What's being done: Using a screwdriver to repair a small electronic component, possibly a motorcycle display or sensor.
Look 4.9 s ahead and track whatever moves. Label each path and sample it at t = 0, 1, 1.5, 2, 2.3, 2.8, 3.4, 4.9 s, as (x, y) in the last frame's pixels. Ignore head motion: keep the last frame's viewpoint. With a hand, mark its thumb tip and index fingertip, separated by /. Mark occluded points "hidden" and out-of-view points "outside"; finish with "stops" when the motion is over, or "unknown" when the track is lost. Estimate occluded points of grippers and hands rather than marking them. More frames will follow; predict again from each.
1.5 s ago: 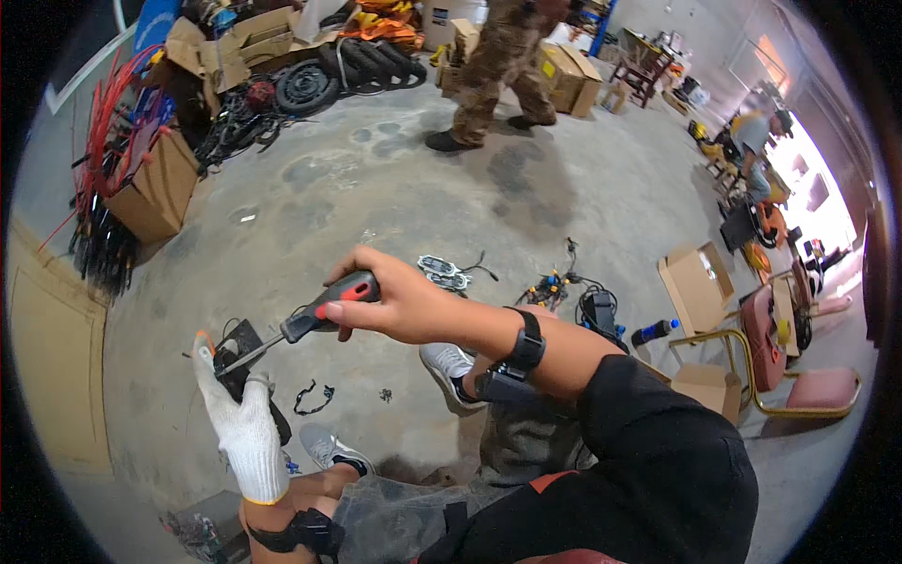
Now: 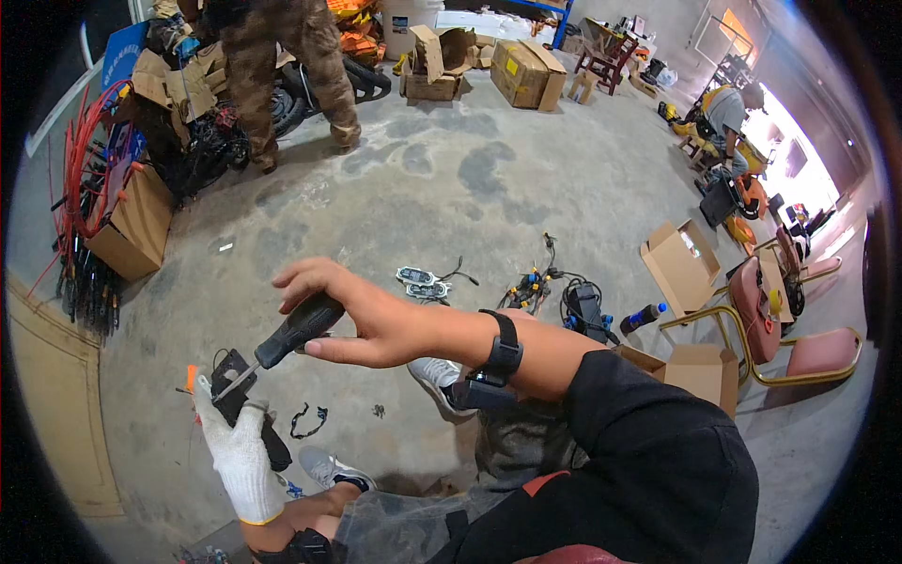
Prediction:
left hand: (250, 402)/(204, 372) (252, 407)/(206, 374) (252, 412)/(207, 376) (266, 406)/(224, 367) (272, 409)/(225, 369) (265, 409)/(222, 370) (259, 409)/(214, 375) (255, 402)/(209, 372)
right hand: (309, 346)/(291, 291) (308, 353)/(290, 293) (302, 353)/(297, 311) (309, 354)/(294, 308) (309, 323)/(325, 289) (319, 363)/(297, 318) (313, 336)/(314, 293) (307, 337)/(316, 297)

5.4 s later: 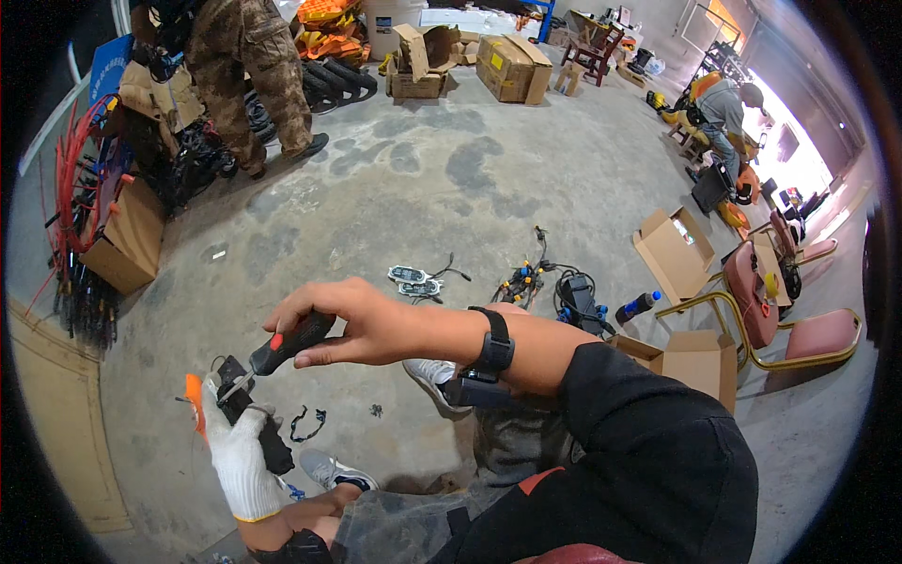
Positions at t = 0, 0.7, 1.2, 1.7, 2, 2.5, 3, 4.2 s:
black and red screwdriver: (278, 350) (285, 272) (576, 494) (678, 510) outside outside hidden hidden
black oval display unit: (257, 424) (285, 368) (290, 358) (298, 358) (294, 362) (285, 374) (232, 367) (225, 467)
left hand: (255, 409)/(213, 378) (293, 364)/(255, 330) (291, 344)/(256, 309) (297, 345)/(255, 299) (283, 331)/(264, 309) (274, 342)/(261, 328) (267, 380)/(239, 352) (199, 444)/(201, 434)
right hand: (299, 367)/(283, 327) (292, 216)/(300, 188) outside outside unknown

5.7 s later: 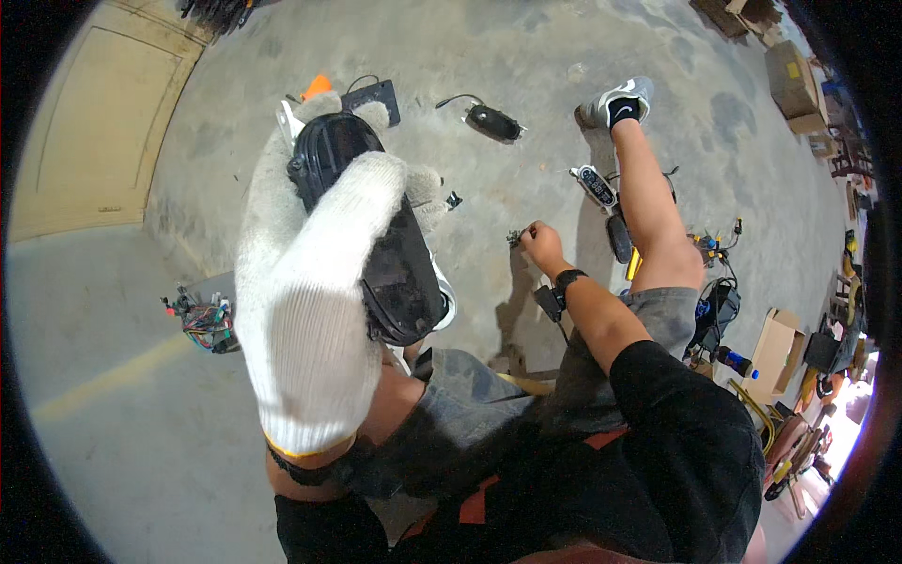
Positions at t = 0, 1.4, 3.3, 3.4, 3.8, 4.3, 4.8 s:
black and red screwdriver: (526, 233) (663, 289) hidden hidden hidden hidden (772, 295)
black oval display unit: (378, 233) (588, 223) (578, 180) (577, 181) (586, 190) (584, 196) (599, 204)
left hand: (363, 159)/(353, 122) (539, 142)/(589, 131) (494, 136)/(561, 125) (493, 136)/(559, 126) (516, 142)/(571, 129) (518, 133)/(564, 117) (519, 141)/(579, 128)
right hand: (524, 233)/(528, 232) (674, 241)/(661, 224) (586, 267)/(576, 247) (584, 270)/(572, 250) (597, 270)/(578, 249) (599, 268)/(588, 238) unknown

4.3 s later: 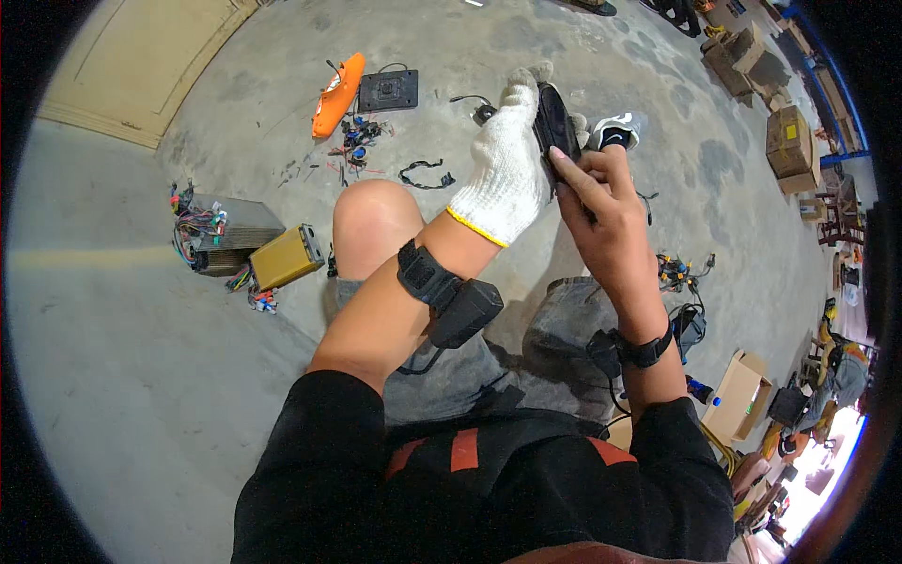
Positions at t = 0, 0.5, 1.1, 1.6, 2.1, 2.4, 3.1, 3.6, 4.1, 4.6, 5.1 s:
black and red screwdriver: hidden (710, 203) (695, 178) (678, 178) (666, 177) (663, 175) (668, 196) (661, 189) (661, 187) (655, 191) (646, 187)
black oval display unit: (555, 133) (568, 150) (556, 146) (555, 147) (551, 148) (546, 148) (554, 160) (542, 148) (546, 152) (541, 149) (532, 142)
left hand: (513, 78)/(546, 78) (513, 93)/(559, 94) (501, 83)/(539, 79) (502, 83)/(540, 78) (503, 82)/(536, 79) (514, 85)/(537, 84) (535, 97)/(553, 90) (515, 85)/(531, 80) (519, 90)/(535, 84) (513, 90)/(529, 83) (501, 79)/(518, 75)
right hand: (564, 193)/(554, 155) (831, 208)/(806, 179) (715, 190)/(785, 175) (700, 191)/(774, 180) (680, 183)/(757, 168) (711, 195)/(751, 141) (704, 222)/(731, 165) (714, 219)/(729, 172) (713, 226)/(726, 178) (696, 226)/(711, 175) (691, 221)/(713, 175)

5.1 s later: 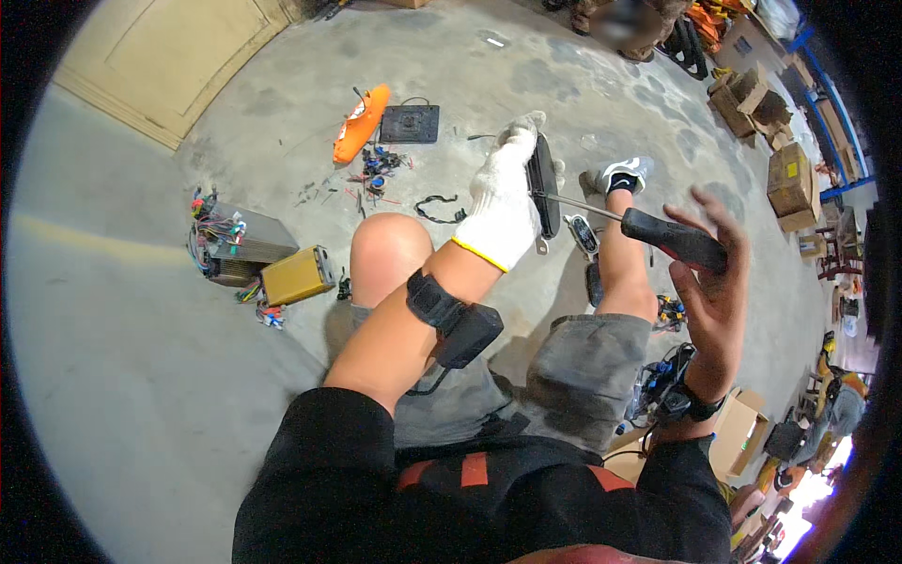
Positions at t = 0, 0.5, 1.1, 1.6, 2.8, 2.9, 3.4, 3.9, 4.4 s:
black and red screwdriver: (643, 227) (639, 224) (633, 226) (646, 228) (621, 222) (619, 222) (618, 224) (637, 231) (641, 238)
black oval display unit: (544, 185) (532, 183) (523, 189) (513, 186) (507, 188) (501, 184) (497, 189) (496, 186) (504, 191)
left hand: (519, 124)/(535, 122) (508, 124)/(524, 119) (500, 126)/(518, 124) (490, 119)/(511, 121) (492, 122)/(517, 130) (483, 119)/(503, 127) (477, 126)/(502, 129) (483, 124)/(501, 127) (492, 126)/(514, 134)
right hand: (682, 257)/(703, 216) (667, 260)/(707, 198) (650, 256)/(666, 216) (644, 270)/(653, 223) (639, 248)/(651, 231) (637, 240)/(651, 216) (632, 244)/(644, 232) (631, 256)/(632, 232) (637, 262)/(636, 221)

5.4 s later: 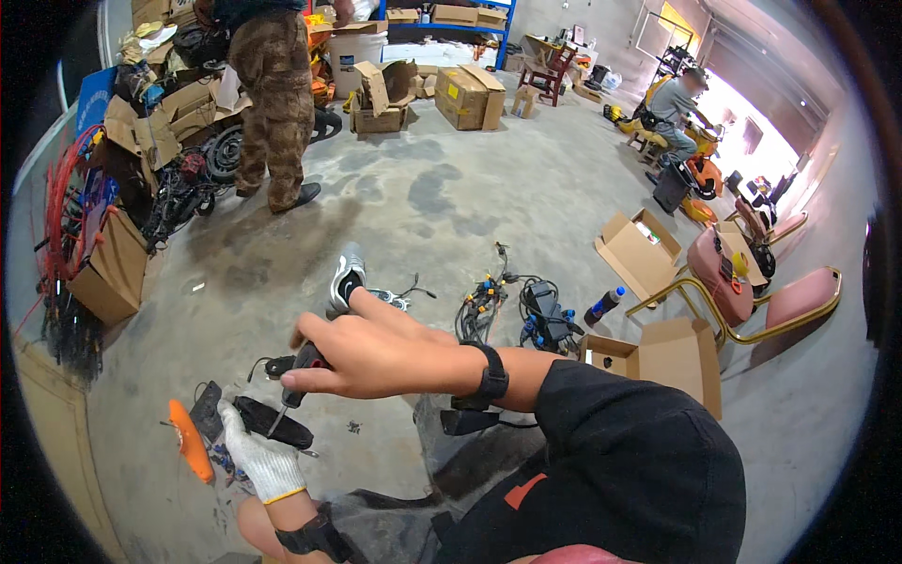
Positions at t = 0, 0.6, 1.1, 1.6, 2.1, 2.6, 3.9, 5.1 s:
black and red screwdriver: (293, 393) (297, 396) (298, 393) (296, 390) (299, 394) (298, 405) (323, 309) hidden
left hand: (220, 403)/(230, 388) (207, 407)/(213, 390) (214, 404)/(220, 389) (200, 408)/(211, 390) (219, 405)/(229, 388) (217, 402)/(227, 387) (217, 399)/(223, 384) (223, 396)/(234, 382)
right hand: (302, 388)/(311, 354) (300, 388)/(320, 349) (333, 401)/(314, 373) (314, 392)/(309, 351) (321, 404)/(311, 371) (318, 422)/(302, 394) (325, 277)/(323, 235) (334, 291)/(341, 269)

